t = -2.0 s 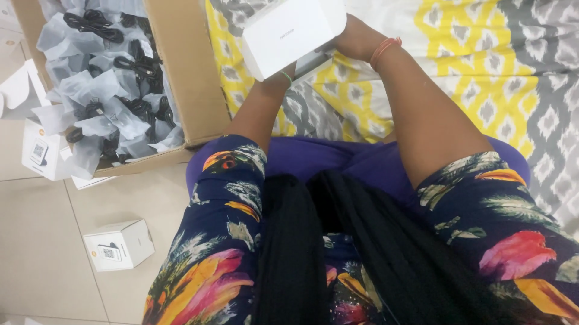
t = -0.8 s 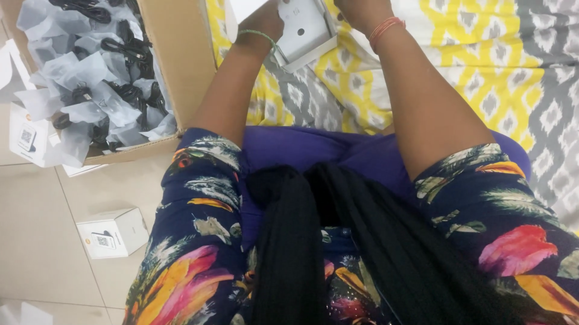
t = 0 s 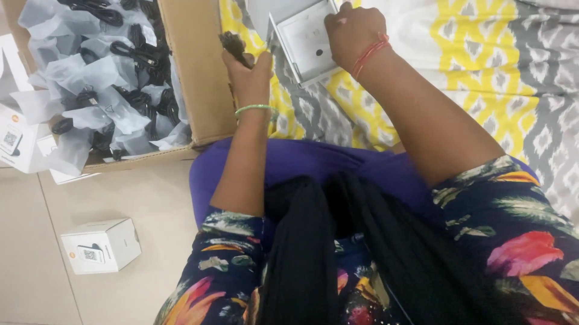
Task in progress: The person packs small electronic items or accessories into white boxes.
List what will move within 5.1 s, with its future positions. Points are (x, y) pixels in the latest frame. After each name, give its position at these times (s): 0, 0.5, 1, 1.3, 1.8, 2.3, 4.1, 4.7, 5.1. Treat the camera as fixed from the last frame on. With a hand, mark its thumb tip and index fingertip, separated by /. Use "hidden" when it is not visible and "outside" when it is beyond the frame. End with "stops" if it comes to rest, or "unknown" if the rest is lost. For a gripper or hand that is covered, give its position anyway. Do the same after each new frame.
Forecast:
white product box: (303, 38) (331, 46) (326, 42) (325, 45) (333, 50) (334, 45) (321, 46) (321, 51) (319, 52)
coiled black cable: (235, 49) (273, 40) (274, 37) (274, 36) (275, 38) (275, 45) hidden (276, 59) hidden
white cardboard insert: (309, 42) (318, 79) (316, 60) (317, 56) (352, 119) (336, 110) stops
left hand: (265, 54)/(245, 40) (290, 55)/(264, 27) (289, 50)/(268, 27) (291, 55)/(268, 25) (295, 62)/(268, 28) (290, 62)/(271, 49) (301, 58)/(308, 64) (291, 57)/(296, 71) unknown
right hand: (339, 41)/(333, 24) (320, 63)/(312, 31) (332, 73)/(331, 43) (334, 70)/(341, 46) (388, 134)/(358, 88) (315, 54)/(311, 40) (293, 26)/(288, 40) unknown

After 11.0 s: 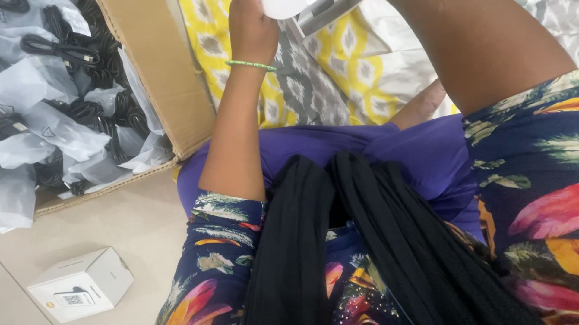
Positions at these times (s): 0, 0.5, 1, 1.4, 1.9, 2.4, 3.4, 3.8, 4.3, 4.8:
white product box: (312, 13) (308, 17) (309, 18) (313, 15) (321, 6) (320, 13) (309, 2) outside (299, 4) (296, 4)
left hand: (270, 1)/outside (269, 12)/(268, 4) (271, 17)/outside (273, 13)/outside (279, 28)/outside (278, 9)/(272, 2) (290, 8)/(275, 17) outside outside outside

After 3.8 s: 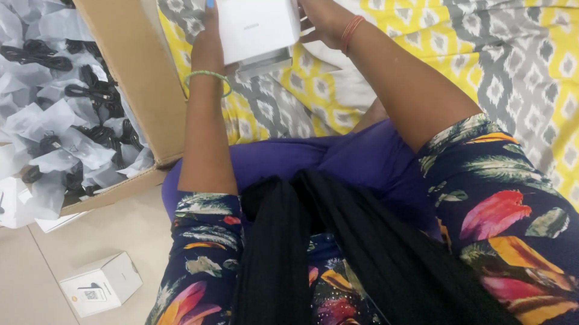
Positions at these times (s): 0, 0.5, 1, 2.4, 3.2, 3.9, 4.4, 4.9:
white product box: (258, 32) (256, 36) (254, 36) outside hidden hidden hidden hidden
white product box: hidden (80, 253) (80, 253) (80, 253) (80, 253) outside (162, 68) (280, 26)
left hand: (207, 2)/(230, 34) outside/(215, 19) (206, 7)/(222, 27) outside (135, 260)/(98, 291) (156, 279)/(157, 278) (203, 117)/(152, 106) (269, 58)/(252, 48)
right hand: outside/(282, 8) (293, 6)/(285, 5) outside/(295, 1) outside (167, 207)/(164, 201) (177, 268)/(143, 235) (227, 88)/outside (313, 16)/outside

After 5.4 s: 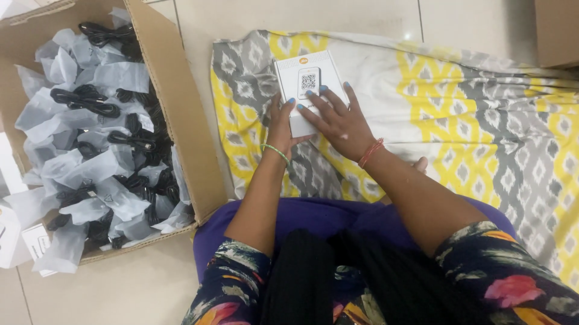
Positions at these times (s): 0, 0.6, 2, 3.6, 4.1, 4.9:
white product box: (309, 90) (303, 80) (321, 97) (295, 109) stops
coiled black cable with plastic-wrapped accessory: hidden hidden hidden hidden (118, 158) (153, 117)
left hand: (291, 100)/(281, 92) (290, 112)/(266, 76) (285, 89)/(283, 76) (142, 149)/(128, 146) (112, 158)/(98, 149) (153, 122)/(128, 93)
right hand: (320, 137)/(303, 108) (335, 110)/(317, 97) (324, 115)/(301, 104) (148, 109)/(148, 105) (137, 110)/(137, 109) (142, 120)/(133, 110)

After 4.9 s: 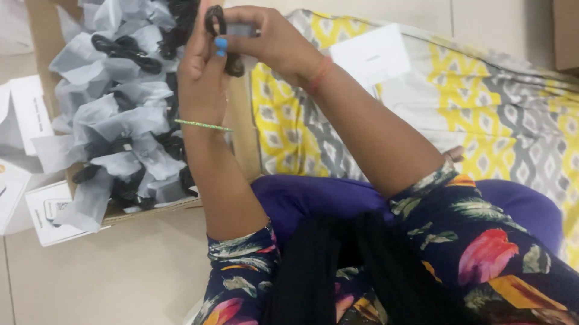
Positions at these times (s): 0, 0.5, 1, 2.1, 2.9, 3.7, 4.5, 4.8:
white product box: (362, 61) (378, 59) (377, 60) (355, 76) (359, 76) (357, 73) (373, 76) (367, 75)
coiled black cable with plastic-wrapped accessory: (223, 41) (434, 66) (394, 103) hidden hidden hidden hidden hidden
left hand: (219, 49)/(200, 10) (349, 105)/(353, 33) (347, 106)/(336, 30) (335, 69)/(323, 39) (333, 72)/(324, 41) (333, 79)/(328, 43) (353, 108)/(334, 39) (336, 50)/(330, 46)
right hand: (218, 38)/(208, 26) (439, 48)/(414, 49) (391, 91)/(378, 92) (361, 82)/(357, 80) (358, 82)/(349, 81) (399, 76)/(409, 79) (423, 73)/(413, 69) (404, 58)/(398, 62)

